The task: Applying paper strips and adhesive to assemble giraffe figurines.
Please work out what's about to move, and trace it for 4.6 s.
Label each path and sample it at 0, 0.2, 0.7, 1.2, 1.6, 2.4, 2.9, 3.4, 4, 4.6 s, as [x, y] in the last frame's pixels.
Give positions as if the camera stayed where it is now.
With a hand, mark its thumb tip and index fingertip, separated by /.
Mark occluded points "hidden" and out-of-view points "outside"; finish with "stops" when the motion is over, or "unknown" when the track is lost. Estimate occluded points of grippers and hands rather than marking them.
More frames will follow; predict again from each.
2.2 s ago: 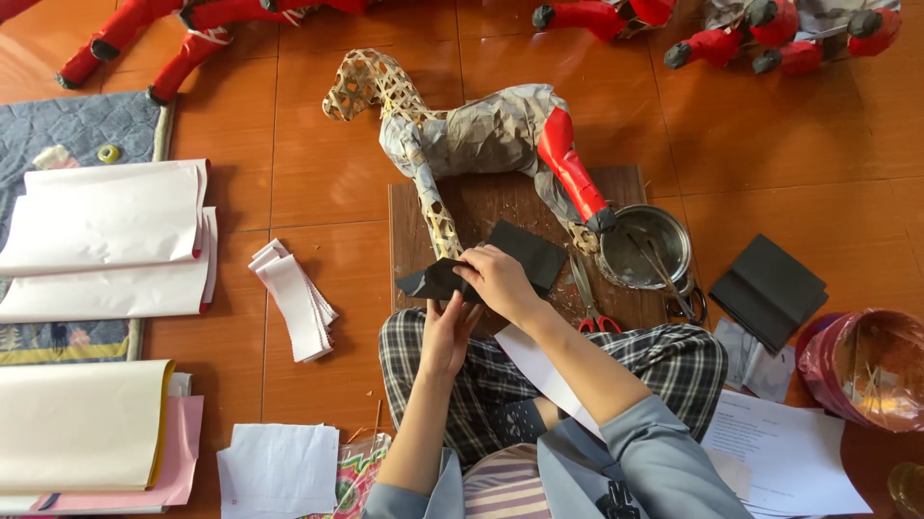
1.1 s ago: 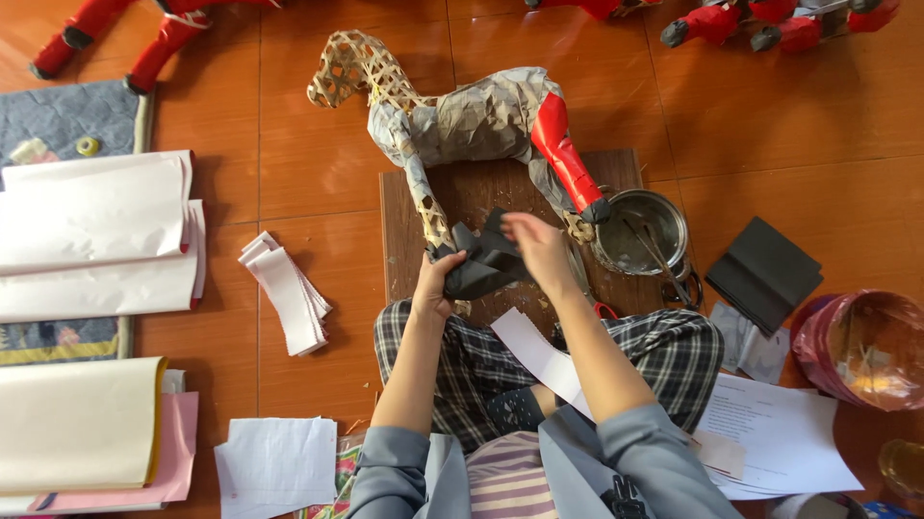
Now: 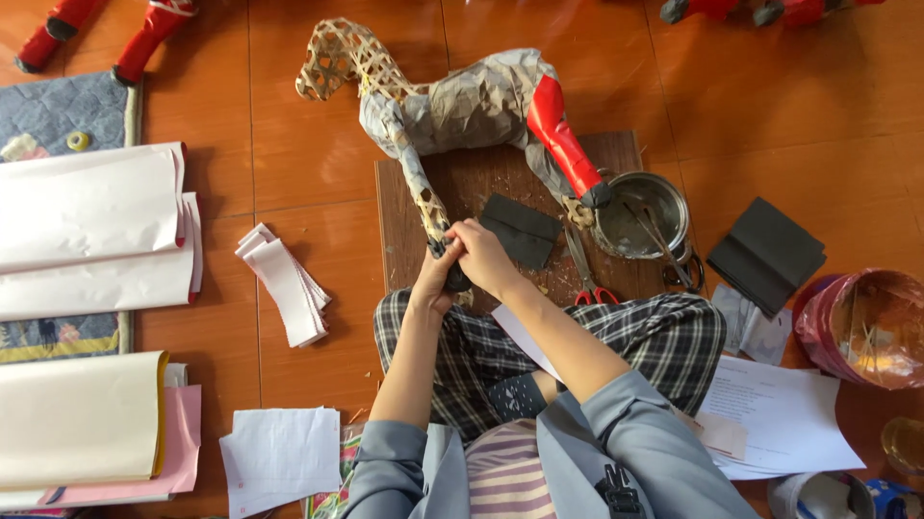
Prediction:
black paper piece: [452, 265] [451, 268] [450, 277] [452, 269] [450, 273] [445, 273] [445, 290] stops
red paper strip with white back: [523, 339] [523, 339] [537, 333] [642, 244] [618, 271] [534, 170] [419, 273] [437, 271] [473, 249] [482, 251]
left hand: [456, 240]/[451, 229] [458, 242]/[451, 234] [448, 248]/[451, 253] [448, 244]/[451, 248] [445, 252]/[449, 255] [421, 239]/[449, 249] [415, 239]/[446, 242] [423, 266]/[427, 262] [413, 262]/[425, 265] [429, 264]/[429, 255]
right hand: [456, 248]/[450, 236] [468, 250]/[452, 231] [534, 329]/[540, 319] [646, 227]/[653, 231] [595, 214]/[593, 212] [542, 195]/[530, 174] [453, 277]/[431, 260] [472, 295]/[451, 264] [485, 256]/[482, 253] [480, 259]/[481, 262]

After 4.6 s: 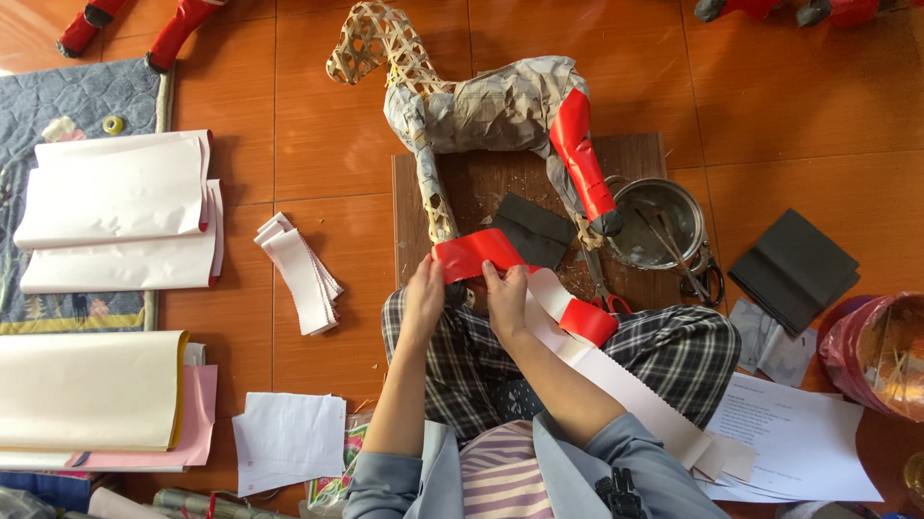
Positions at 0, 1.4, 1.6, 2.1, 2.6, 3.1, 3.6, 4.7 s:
red paper strip with white back: [484, 255] [391, 256] [349, 182] [499, 213] [499, 207] [405, 229] [467, 190] [434, 241]
left hand: [436, 261]/[436, 252] [369, 240]/[310, 226] [391, 179]/[384, 170] [461, 246]/[444, 238] [460, 251]/[441, 231] [408, 205]/[355, 182] [450, 216]/[420, 193] [450, 238]/[395, 207]
right hand: [487, 259]/[488, 262] [435, 244]/[440, 238] [426, 262]/[453, 214] [471, 241]/[468, 246] [448, 214]/[439, 236] [439, 214]/[432, 220] [466, 214]/[461, 219] [427, 214]/[425, 215]

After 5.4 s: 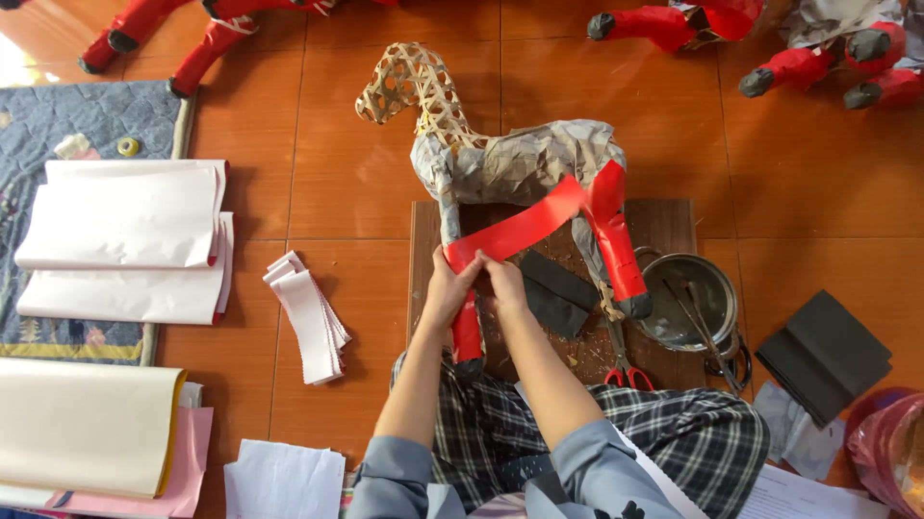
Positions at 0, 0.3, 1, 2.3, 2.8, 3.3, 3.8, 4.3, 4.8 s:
red paper strip with white back: [498, 241] [478, 255] [456, 286] [474, 299] [473, 300] [456, 278] [460, 283] [465, 283] [478, 288]
wooden glue stick: [702, 334] [702, 334] [702, 334] [702, 334] [702, 334] [725, 315] [723, 314] [701, 315] [501, 264]
left hand: [479, 255]/[441, 241] [476, 266]/[442, 244] [435, 228]/[397, 194] [461, 242]/[423, 232] [448, 226]/[465, 226] [448, 220]/[459, 220] [445, 222]/[448, 238] [466, 234]/[461, 223] [480, 244]/[458, 211]
right hand: [484, 249]/[478, 251] [482, 261]/[480, 274] [454, 234]/[458, 225] [453, 227]/[454, 217] [461, 245]/[475, 233] [684, 340]/[685, 343] [723, 341]/[720, 334] [709, 360]/[700, 341] [551, 289]/[539, 272]

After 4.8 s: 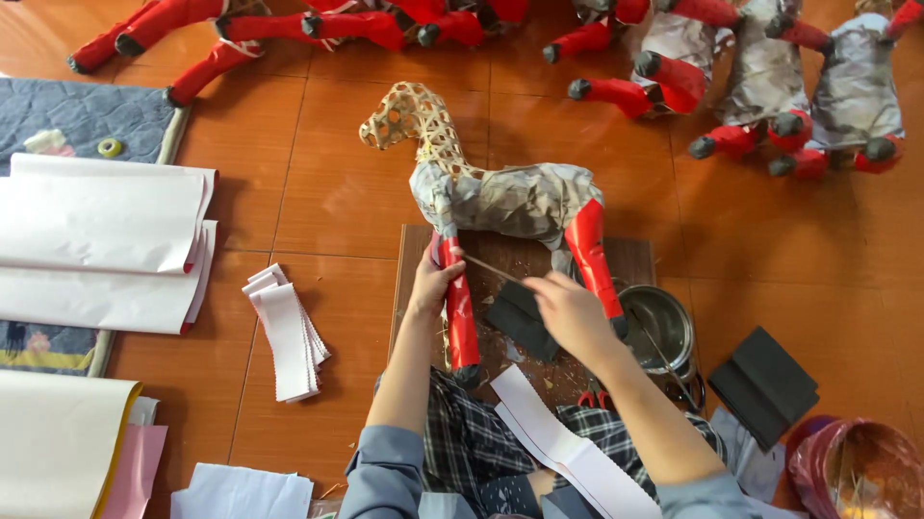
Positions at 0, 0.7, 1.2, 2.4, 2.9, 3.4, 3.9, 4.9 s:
woven bamboo and paper giraffe figurine: [498, 198] [500, 197] [501, 192] [510, 197] [494, 204] [500, 200] [519, 202] [494, 259]
red paper strip with white back: [459, 306] [460, 305] [460, 300] [459, 325] [450, 314] [455, 319] [482, 285] [432, 359]
wooden glue stick: [498, 271] [477, 253] [472, 258] [665, 354] [665, 362] stops
left hand: [464, 264]/[443, 233] [464, 266]/[434, 233] [465, 263]/[438, 230] [460, 253]/[449, 217] [433, 237]/[459, 245] [458, 256]/[428, 225] [424, 308]/[418, 301] [440, 334]/[423, 300]
right hand: [539, 298]/[529, 283] [511, 268]/[494, 257] [507, 276]/[496, 263] [693, 353]/[687, 354] [495, 349]/[490, 327] [439, 343]/[458, 307] [476, 324]/[484, 281] [421, 417]/[441, 359]

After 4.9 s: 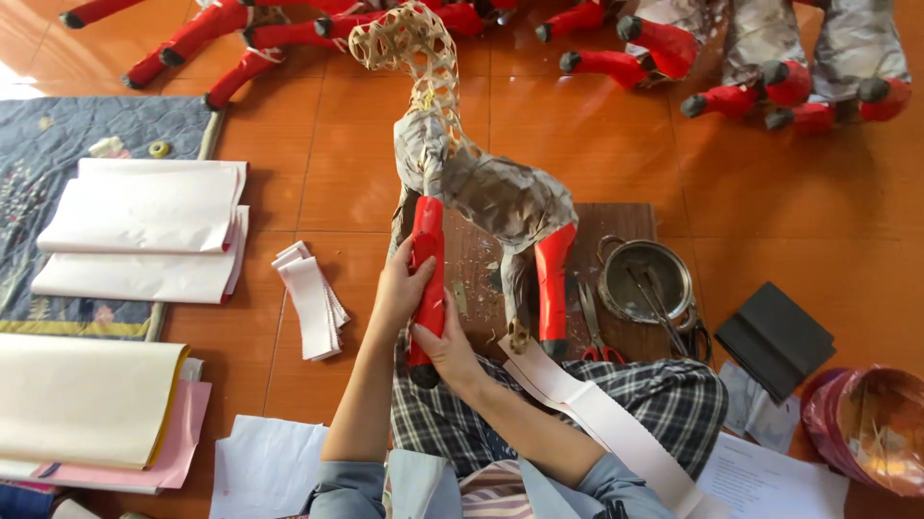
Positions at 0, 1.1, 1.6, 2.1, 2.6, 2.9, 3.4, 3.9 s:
woven bamboo and paper giraffe figurine: [479, 190] [440, 214] [450, 220] [445, 218] [463, 225] [458, 227] [460, 227] [465, 233]
red paper strip with white back: [427, 281] [401, 316] [404, 307] [405, 302] [419, 286] [420, 290] [409, 334] [405, 345]
left hand: [434, 260]/[420, 233] [403, 299]/[381, 274] [416, 295]/[422, 290] [412, 292]/[406, 282] [408, 282]/[408, 275] [420, 283]/[403, 273] [417, 293]/[401, 274] [410, 286]/[395, 267]
right hand: [415, 323]/[436, 283] [412, 273]/[394, 288] [366, 260]/[370, 260] [393, 247]/[397, 251] [442, 272]/[445, 271] [448, 280]/[451, 280] [397, 273]/[393, 284] [404, 270]/[397, 275]

